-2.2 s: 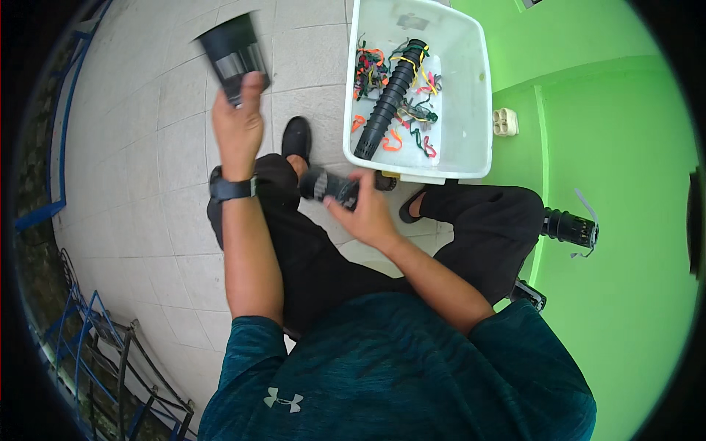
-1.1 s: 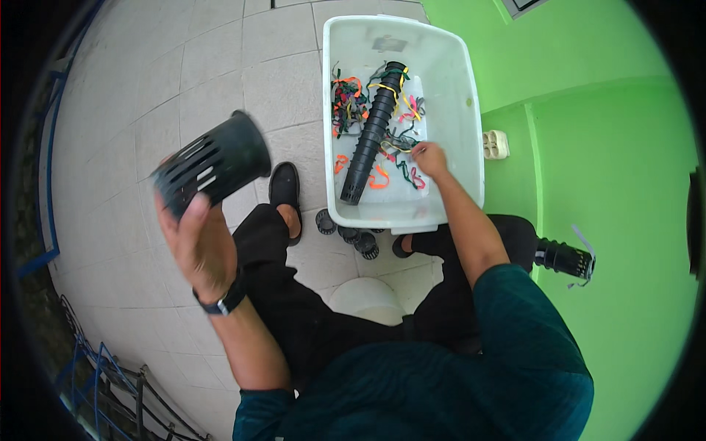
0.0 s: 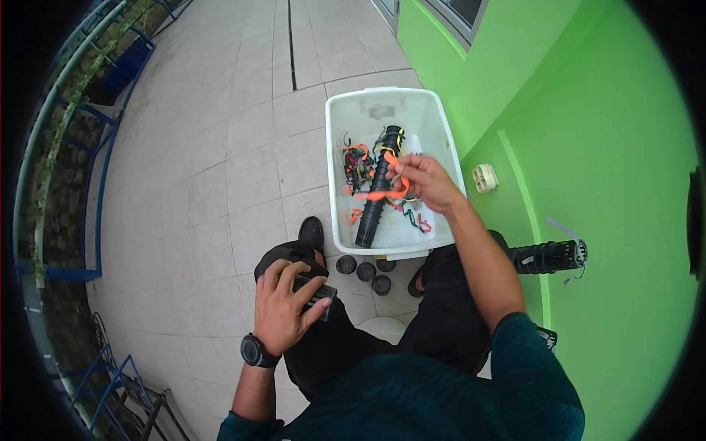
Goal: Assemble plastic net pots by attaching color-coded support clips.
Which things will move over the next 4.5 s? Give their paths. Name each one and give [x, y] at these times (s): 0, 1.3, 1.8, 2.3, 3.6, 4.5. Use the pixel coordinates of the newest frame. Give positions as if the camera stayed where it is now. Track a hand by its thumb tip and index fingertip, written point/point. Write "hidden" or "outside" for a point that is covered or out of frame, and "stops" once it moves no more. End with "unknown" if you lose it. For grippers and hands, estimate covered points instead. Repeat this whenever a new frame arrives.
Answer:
black slotted net pot: [316, 295] [366, 157] [368, 156] [366, 156] [364, 158] [360, 153]
orange strip: [392, 185] [422, 139] [419, 138] [414, 140] [409, 127] [387, 145]
left hand: [334, 308]/[316, 279] [353, 165]/[361, 147] [358, 164]/[365, 146] [359, 163]/[366, 145] [354, 147]/[365, 148] [349, 145]/[359, 144]
right hand: [398, 164]/[391, 168] [408, 148]/[408, 147] [406, 148]/[405, 146] [402, 149]/[403, 147] [416, 141]/[409, 143] [384, 158]/[374, 163]

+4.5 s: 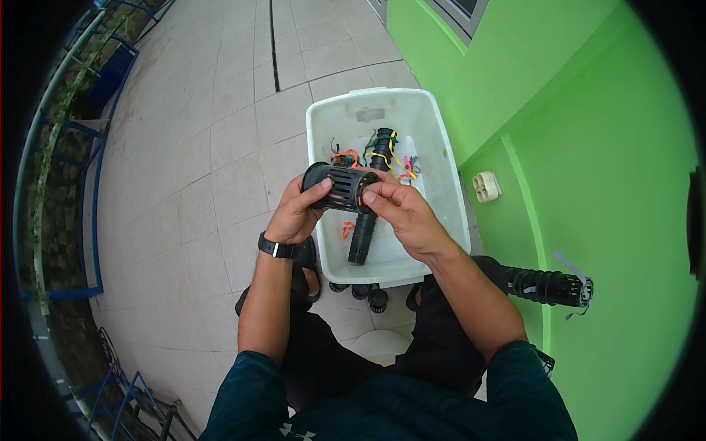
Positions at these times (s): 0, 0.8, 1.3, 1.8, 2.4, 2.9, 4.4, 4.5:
black slotted net pot: [340, 187] [385, 155] [399, 162] [531, 325] [547, 373] hidden hidden hidden
orange strip: [365, 196] [388, 183] [371, 167] [537, 268] [549, 358] hidden hidden [550, 363]
pale yellow strip: hidden hidden hidden hidden hidden hidden [426, 188] [442, 191]
left hand: [325, 181]/[338, 175] [370, 186]/[363, 185] [327, 182]/[325, 183] [296, 218]/[290, 202] [319, 228]/[312, 209] [308, 224]/[299, 206] [368, 317]/[362, 318] [380, 336]/[368, 328]
right hand: [366, 199]/[355, 203] [376, 190]/[378, 179] [388, 177]/[414, 143] [559, 306]/[587, 277] [553, 368]/[569, 366] [427, 211]/[430, 210] [441, 167]/[442, 158] [448, 163]/[444, 157]

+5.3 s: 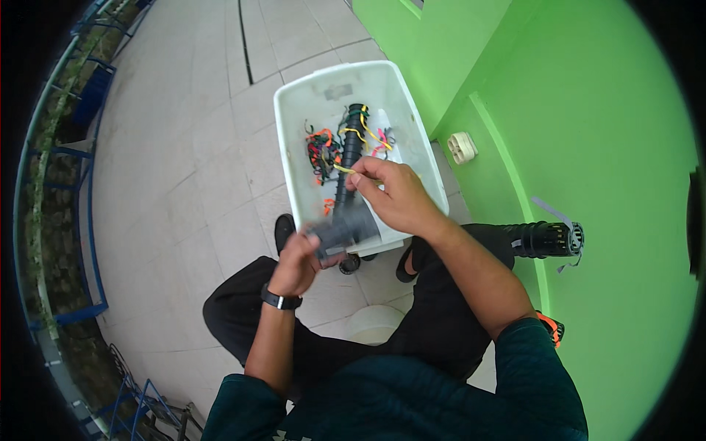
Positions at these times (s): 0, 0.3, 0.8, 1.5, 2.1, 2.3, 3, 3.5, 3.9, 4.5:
black slotted net pot: [343, 232] [345, 186] [327, 175] [301, 155] [308, 156] [311, 159] [311, 158] [312, 158] [317, 160] [322, 167]
pale yellow strip: [345, 170] [380, 122] [363, 108] [348, 132] [360, 143] [363, 146] [350, 142] [358, 142] [364, 143] [357, 149]
left hand: [316, 238]/[331, 219] [308, 183]/[331, 182] [297, 152]/[313, 150] [273, 150]/[294, 137] [279, 153]/[298, 138] [286, 158]/[303, 142] [291, 159]/[307, 144] [292, 158]/[307, 141] [298, 161]/[311, 144] [310, 180]/[317, 154]
right hand: [357, 176]/[356, 183] [376, 132]/[362, 138] [365, 117]/[360, 112] [352, 131]/[347, 135] [352, 143]/[353, 148] [351, 147]/[354, 151] [348, 142]/[349, 138] [353, 141]/[350, 133] [348, 145]/[349, 131] [346, 160]/[342, 134]

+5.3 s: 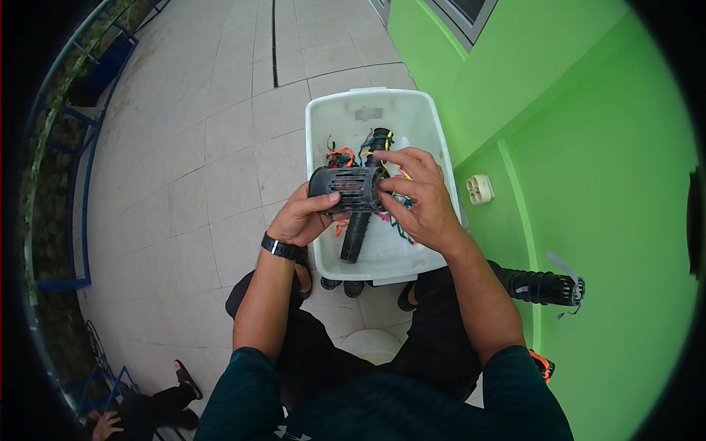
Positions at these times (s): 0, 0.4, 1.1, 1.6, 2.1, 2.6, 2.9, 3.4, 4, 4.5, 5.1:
black slotted net pot: [350, 190] [353, 198] [351, 197] [338, 187] [337, 185] [348, 179] [371, 167] [371, 174] [381, 188] [533, 312] [558, 379]
pale yellow strip: [402, 175] [395, 184] [397, 196] [386, 196] [375, 205] [383, 196] [384, 188] [381, 183] [346, 181] [516, 317] [554, 369]
left hand: [334, 195]/[348, 176] [341, 190]/[351, 187] [340, 194]/[345, 186] [321, 186]/[336, 173] [323, 186]/[332, 172] [339, 185]/[332, 165] [359, 191]/[344, 186] [358, 181]/[352, 182] [296, 182]/[289, 175] [302, 172]/[302, 170] [271, 203]/[270, 198]
right hand: [382, 199]/[380, 189] [399, 182]/[385, 177] [404, 173]/[389, 168] [371, 196]/[368, 191] [367, 191]/[355, 196] [366, 198]/[359, 191] [368, 194]/[373, 182] [371, 193]/[381, 174] [374, 196]/[397, 165] [513, 338]/[569, 282] [556, 378]/[572, 371]

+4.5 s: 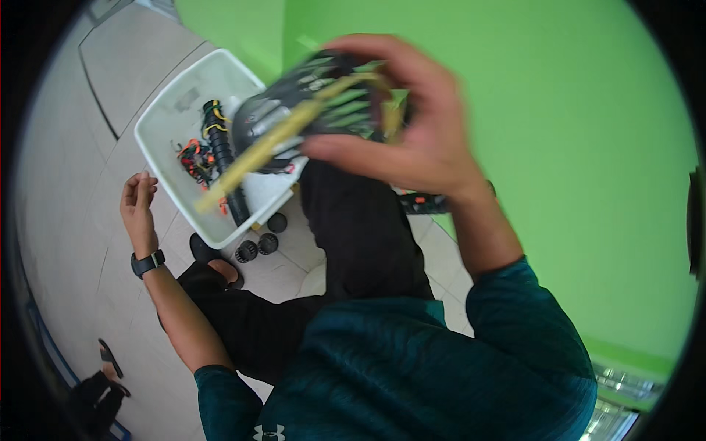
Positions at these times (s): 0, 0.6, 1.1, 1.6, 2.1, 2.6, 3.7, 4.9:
black slotted net pot: [246, 251] [246, 251] [246, 251] [246, 251] [246, 251] [246, 251] [246, 251] [172, 358]
black slotted net pot: [318, 112] [506, 197] [487, 199] stops
pale yellow strip: [289, 127] [490, 188] [481, 191] stops
bright yellow strip: [217, 109] [217, 109] [217, 109] [217, 109] [218, 111] [160, 227] [281, 119] [290, 139]
left hand: [142, 177]/[145, 176] [141, 220]/[141, 217] [174, 231]/[168, 225] [187, 257]/[175, 243] [180, 263]/[165, 246] [170, 225]/[164, 214] [266, 261]/[260, 268] [181, 368]/[152, 360]
right hand: [319, 154]/[341, 58] [503, 198]/[519, 183] [484, 161]/[500, 138] [254, 124]/[255, 121] [233, 112]/[238, 112] [202, 198]/[199, 199] [344, 82]/[338, 99] [300, 111]/[291, 106]

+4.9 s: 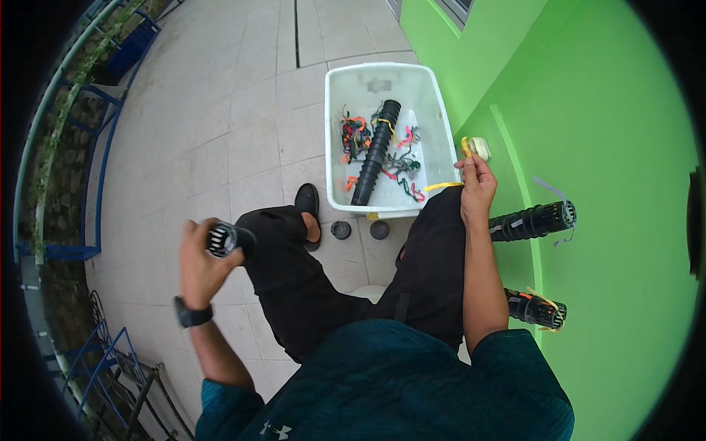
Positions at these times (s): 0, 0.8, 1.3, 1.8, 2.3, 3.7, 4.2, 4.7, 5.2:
black slotted net pot: [229, 240] [335, 225] [310, 234] [318, 237] [326, 247] [331, 268] [340, 248] [333, 244] [333, 245]
bright yellow strip: [459, 171] [360, 196] [369, 227] [368, 247] [378, 266] [371, 287] [394, 270] [373, 268] [353, 274]
left hand: [234, 251]/[216, 225] [332, 251]/[312, 212] [300, 257]/[297, 229] [300, 264]/[305, 225] [311, 274]/[321, 234] [315, 278]/[330, 251] [320, 242]/[332, 236] stops
right hand: [468, 158]/[463, 150] [371, 192]/[365, 193] [368, 207]/[357, 203] [360, 227]/[359, 221] [360, 242]/[362, 233] [367, 293]/[362, 285] [410, 235]/[399, 225] [362, 260]/[363, 253] [355, 260]/[353, 260]

